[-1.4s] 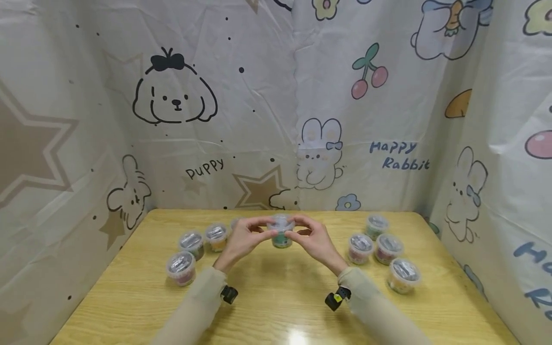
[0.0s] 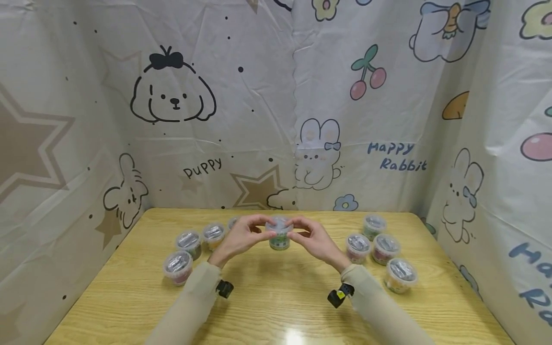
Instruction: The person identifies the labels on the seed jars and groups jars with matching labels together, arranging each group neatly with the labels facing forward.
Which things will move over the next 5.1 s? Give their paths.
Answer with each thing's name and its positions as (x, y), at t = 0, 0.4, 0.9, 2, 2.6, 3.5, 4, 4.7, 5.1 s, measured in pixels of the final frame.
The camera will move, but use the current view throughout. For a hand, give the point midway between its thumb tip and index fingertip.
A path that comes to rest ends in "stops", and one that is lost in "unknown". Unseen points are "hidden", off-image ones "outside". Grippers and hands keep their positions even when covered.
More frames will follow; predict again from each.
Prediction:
clear seed jar with green label: (279, 233) (280, 229) (282, 228) (302, 226) (314, 223) (340, 216) (347, 220) (347, 224) (347, 225)
left hand: (276, 228) (277, 225) (279, 226) (298, 224) (306, 220) (301, 235) (299, 237) stops
right hand: (286, 228) (287, 226) (289, 229) (307, 227) (319, 226) (342, 219) (349, 222) (352, 226) (352, 227)

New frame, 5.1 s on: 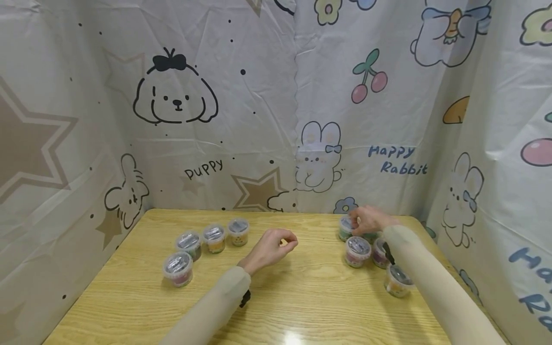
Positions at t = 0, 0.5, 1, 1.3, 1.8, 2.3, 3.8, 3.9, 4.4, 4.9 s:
clear seed jar with yellow label: (239, 232) (239, 232) (239, 232) (239, 232) (239, 232) (239, 232) (239, 229) (240, 231) (251, 232) (262, 229)
left hand: (297, 241) (294, 242) (288, 241) (283, 238) (274, 235) (251, 223) (242, 228) (242, 229) (247, 235) (260, 232)
right hand: (352, 229) (352, 230) (347, 223) (333, 220) (302, 228) (278, 236) (246, 229) (247, 230) (254, 234) (266, 230)

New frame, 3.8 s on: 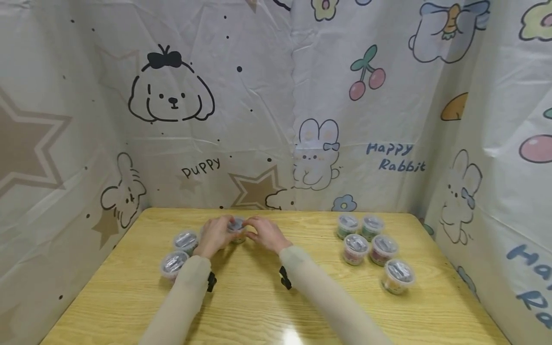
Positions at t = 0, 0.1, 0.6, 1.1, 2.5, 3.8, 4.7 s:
clear seed jar with yellow label: (236, 228) (238, 230) (249, 231) (259, 228) (274, 234) (278, 235) (286, 240)
left hand: (240, 226) (240, 227) (245, 234) (258, 230) (274, 224) (276, 225) (284, 232)
right hand: (244, 228) (244, 229) (252, 232) (264, 229) (282, 225) (284, 228) (289, 236)

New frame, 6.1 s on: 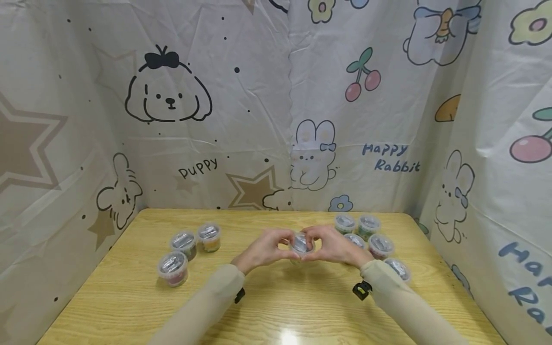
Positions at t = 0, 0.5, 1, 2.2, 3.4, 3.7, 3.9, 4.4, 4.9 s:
clear seed jar with yellow label: (300, 245) (309, 250) (319, 252) (352, 270) (361, 275) stops
left hand: (294, 250) (302, 255) (312, 256) (310, 259) (298, 253) (297, 254) (296, 253) (290, 251) (278, 246)
right hand: (306, 252) (314, 258) (324, 259) (359, 276) (367, 279) (366, 279) (362, 276) (337, 253) (308, 245)

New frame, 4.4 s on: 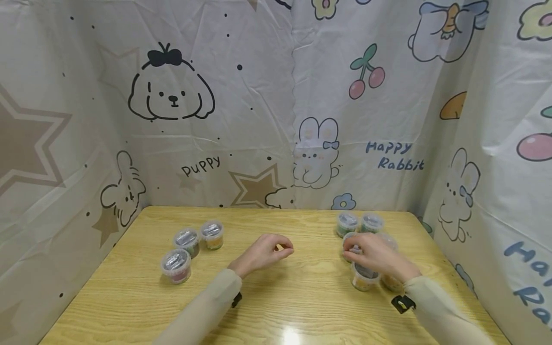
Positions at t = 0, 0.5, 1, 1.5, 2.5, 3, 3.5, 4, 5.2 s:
clear seed jar with purple label: (176, 265) (176, 265) (176, 265) (176, 265) (176, 265) (176, 265) (178, 266) (180, 267) (223, 237)
left hand: (293, 249) (281, 244) (263, 245) (242, 248) (194, 254) (179, 262) (174, 267) (173, 272) (222, 235)
right hand: (340, 252) (311, 243) (289, 251) (270, 256) (236, 264) (203, 261) (188, 261) (188, 263) (233, 232)

